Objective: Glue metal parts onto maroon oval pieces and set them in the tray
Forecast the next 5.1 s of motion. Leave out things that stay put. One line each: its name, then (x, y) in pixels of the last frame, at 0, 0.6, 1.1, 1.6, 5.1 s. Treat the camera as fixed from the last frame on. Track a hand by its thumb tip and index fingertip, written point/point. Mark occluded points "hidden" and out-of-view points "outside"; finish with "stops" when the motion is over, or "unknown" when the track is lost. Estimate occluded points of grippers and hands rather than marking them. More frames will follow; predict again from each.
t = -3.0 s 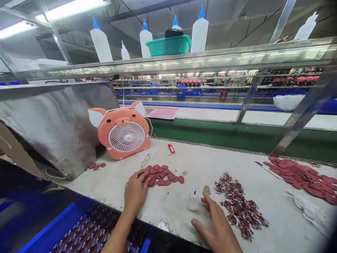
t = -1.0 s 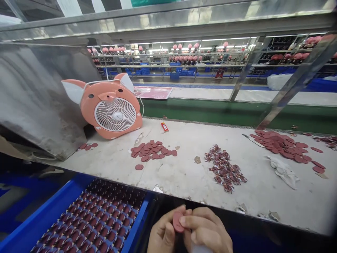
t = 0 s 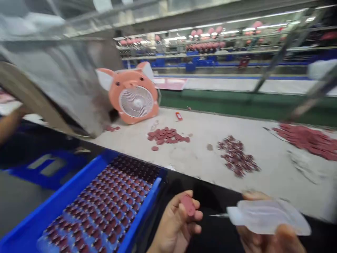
small translucent glue bottle with needle tip: (266, 216) outside outside outside (201, 148)
maroon oval piece: (188, 205) (208, 226) (207, 222) (204, 218) hidden
left hand: (186, 206)/(190, 196) (210, 232)/(209, 214) (210, 227)/(209, 212) (207, 221)/(206, 208) unknown
right hand: (290, 244)/(250, 210) outside/(270, 241) outside/(259, 230) outside/(260, 228) (214, 193)/(208, 185)

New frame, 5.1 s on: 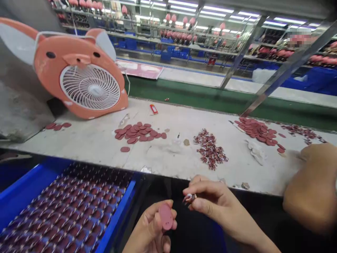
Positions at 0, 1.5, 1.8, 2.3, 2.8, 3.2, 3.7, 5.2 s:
maroon oval piece: hidden (165, 235) (164, 236) (162, 240) (160, 242) (159, 243) (159, 244) hidden
small metal clasp part: (189, 200) (171, 234) (170, 238) (166, 250) outside outside outside hidden
right hand: (194, 204)/(187, 196) (176, 245)/(170, 241) (176, 246)/(170, 246) outside outside outside outside (164, 160)/(162, 158)

